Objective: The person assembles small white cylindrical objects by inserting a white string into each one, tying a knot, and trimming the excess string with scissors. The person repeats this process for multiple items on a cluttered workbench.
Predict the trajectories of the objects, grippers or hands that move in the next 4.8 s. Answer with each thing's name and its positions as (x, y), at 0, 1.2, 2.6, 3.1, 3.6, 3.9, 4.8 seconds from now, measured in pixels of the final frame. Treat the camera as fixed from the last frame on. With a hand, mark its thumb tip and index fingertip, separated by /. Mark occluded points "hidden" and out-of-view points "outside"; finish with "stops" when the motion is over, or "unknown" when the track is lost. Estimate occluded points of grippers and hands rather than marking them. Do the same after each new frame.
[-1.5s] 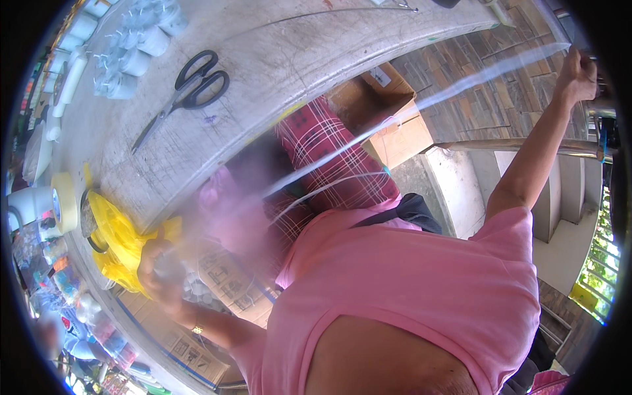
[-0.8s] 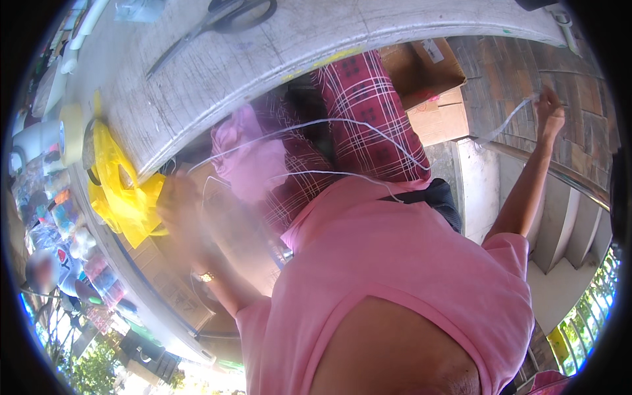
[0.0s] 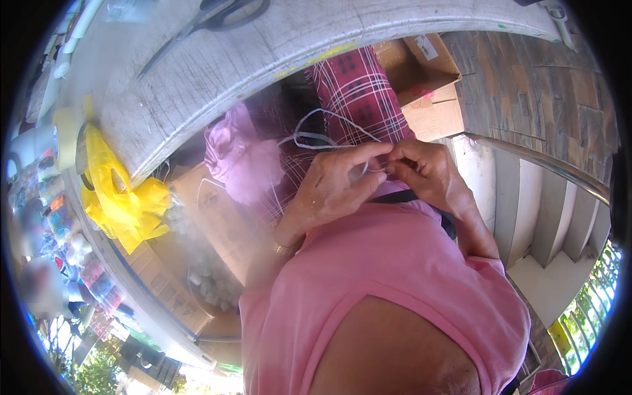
white wick string: (331, 117) (324, 117) (283, 126) (298, 104) (298, 103) (298, 102) (301, 110)
small white cylindrical candle: (355, 174) hidden hidden (304, 150) (299, 154) (297, 158) hidden
left hand: (375, 170)/(382, 151) (345, 146)/(347, 142) (326, 133)/(327, 131) (328, 132)/(325, 128) (327, 137)/(326, 134) (328, 141)/(327, 138) (321, 152)/(330, 127)
right hand: (393, 167)/(392, 161) (355, 140)/(349, 131) (347, 126)/(338, 122) (343, 124)/(334, 119) (340, 131)/(329, 123) (338, 132)/(330, 129) (353, 125)/(340, 115)

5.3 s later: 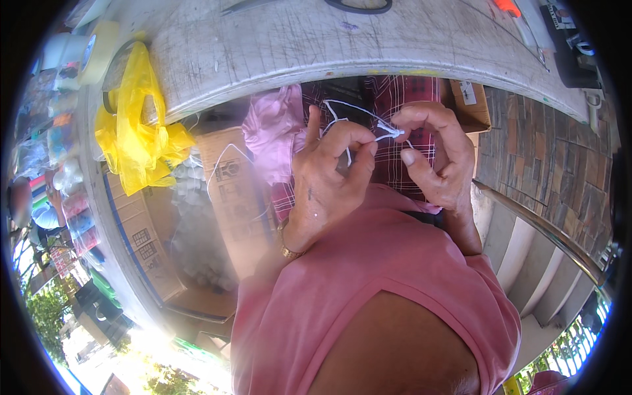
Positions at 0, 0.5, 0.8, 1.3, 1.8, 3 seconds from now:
white wick string: (365, 113) (363, 113) (359, 123) (388, 128) (392, 130) (393, 128)
left hand: (367, 146)/(369, 139) (361, 152)/(367, 152) (352, 152)/(355, 146) (326, 148)/(327, 134) (332, 146)/(332, 133) (324, 170)/(317, 139)
right hand: (403, 147)/(407, 127) (396, 133)/(398, 125) (391, 141)/(382, 119) (463, 351)/outside outside (289, 361)/(210, 394)

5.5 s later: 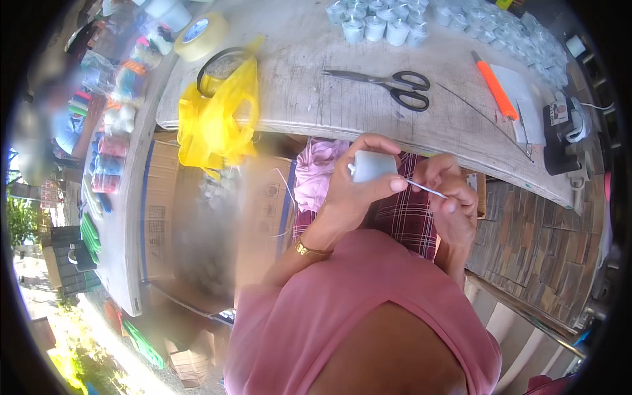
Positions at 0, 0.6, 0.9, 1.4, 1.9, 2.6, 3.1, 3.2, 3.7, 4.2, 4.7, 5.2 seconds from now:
black-handled scissors: (383, 82) (383, 82) (383, 82) (383, 82) (383, 82) (383, 82) (383, 82) (383, 82) (383, 82) (383, 82) (390, 101) (411, 138)
white wick string: (425, 189) (349, 305) (358, 310) (349, 327) (345, 292) (341, 278) (341, 269) (342, 273) (334, 272) (330, 272) (311, 258) (309, 254)
small white cylindrical candle: (373, 167) (310, 273) (313, 277) (312, 299) (291, 271) (316, 272) (306, 269) (307, 266) (305, 260) (300, 261) (276, 250) (275, 246)
left hand: (403, 190)/(393, 153) (326, 295)/(332, 258) (327, 300)/(337, 276) (330, 309)/(325, 300) (314, 288)/(317, 266) (324, 260)/(343, 263) (318, 261)/(328, 264) (324, 266)/(332, 268) (323, 264)/(330, 263) (320, 267)/(322, 266) (291, 242)/(294, 238) (288, 235)/(288, 229)
right hand: (427, 205)/(422, 187) (364, 326)/(353, 311) (375, 322)/(361, 316) (365, 337)/(353, 331) (370, 333)/(359, 319) (377, 313)/(362, 310) (356, 274)/(357, 263) (354, 269)/(357, 258) (344, 264)/(346, 264) (335, 262)/(339, 262) (367, 209)/(362, 197) (387, 240)/(382, 215)

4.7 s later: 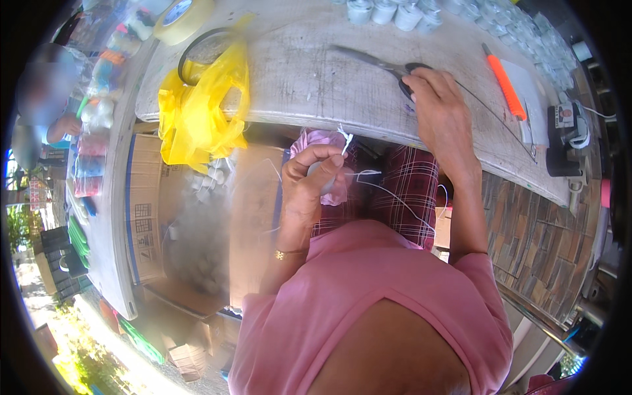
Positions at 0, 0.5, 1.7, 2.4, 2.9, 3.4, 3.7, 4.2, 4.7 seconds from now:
black-handled scissors: (387, 67) (405, 97) (268, 197) (237, 138) (277, 155) (240, 146) (232, 145) (357, 55) (356, 60)
white wick string: (367, 176) (363, 174) (265, 197) (252, 173) (263, 166) (250, 173) (252, 173) (275, 162) (336, 175)
small white cylindrical candle: (320, 176) (315, 174) (226, 214) (185, 143) hidden hidden hidden (226, 185) (298, 162)
left hand: (340, 157)/(341, 154) (332, 154)/(331, 146) (231, 197)/(233, 193) (190, 126)/(192, 126) (241, 136)/(244, 134) (204, 135)/(208, 132) (199, 134)/(205, 134) (226, 154)/(226, 149) (317, 141)/(312, 135)
right hand: (419, 96)/(413, 81) (443, 136)/(435, 99) (294, 214)/(282, 188) (254, 168)/(251, 140) (286, 180)/(291, 157) (250, 172)/(254, 150) (242, 172)/(247, 150) (386, 77)/(381, 46) (325, 148)/(317, 126)

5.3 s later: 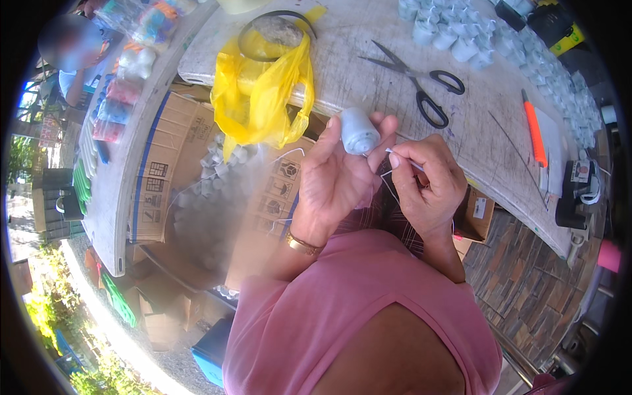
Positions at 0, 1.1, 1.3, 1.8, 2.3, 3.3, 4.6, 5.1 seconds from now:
white wick string: (391, 163) (384, 178) (384, 182) (387, 176) (383, 180) (411, 157) stops
small white cylindrical candle: (358, 132) (359, 142) (363, 142) (370, 142) (371, 142) (384, 186) (373, 169) (374, 170)
left hand: (331, 116)/(360, 113) (348, 139)/(346, 110) (356, 140)/(353, 111) (370, 142)/(357, 107) (383, 149)/(359, 106) (395, 162)/(407, 161) (399, 158)/(400, 154) (396, 160)/(398, 154)
right hand: (394, 152)/(400, 149) (393, 160)/(394, 150) (385, 160)/(390, 147) (395, 156)/(396, 152) (395, 167)/(398, 155) (424, 151)/(428, 151) (410, 162)/(417, 157) (411, 158)/(414, 155)

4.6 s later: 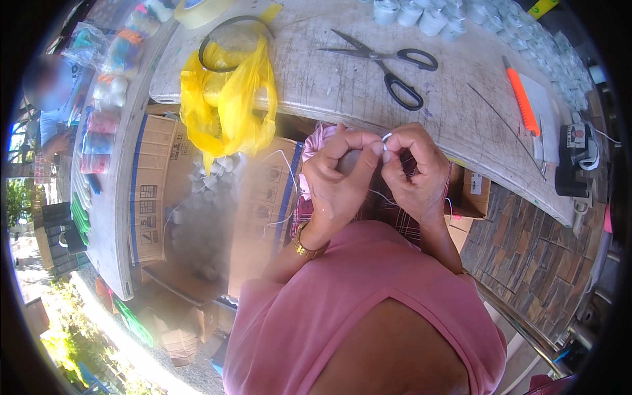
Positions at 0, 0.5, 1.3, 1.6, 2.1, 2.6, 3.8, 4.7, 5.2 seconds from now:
white wick string: (386, 140) (383, 143) (378, 143) (377, 140) (375, 145) (371, 140) (379, 151) (381, 153) (336, 123)
left hand: (375, 148)/(375, 143) (372, 151)/(372, 144) (373, 152)/(368, 144) (366, 150)/(364, 142) (364, 147)/(365, 142) (365, 148)/(367, 146) (367, 168)/(372, 149) (357, 165)/(363, 153) (384, 173)/(327, 100)
right hand: (387, 150)/(393, 144) (388, 145)/(390, 142) (380, 150)/(385, 137) (381, 146)/(397, 143) (380, 145)/(388, 142) (376, 142)/(379, 134) (389, 144)/(387, 137) (399, 150)/(396, 142) (349, 182)/(350, 144)

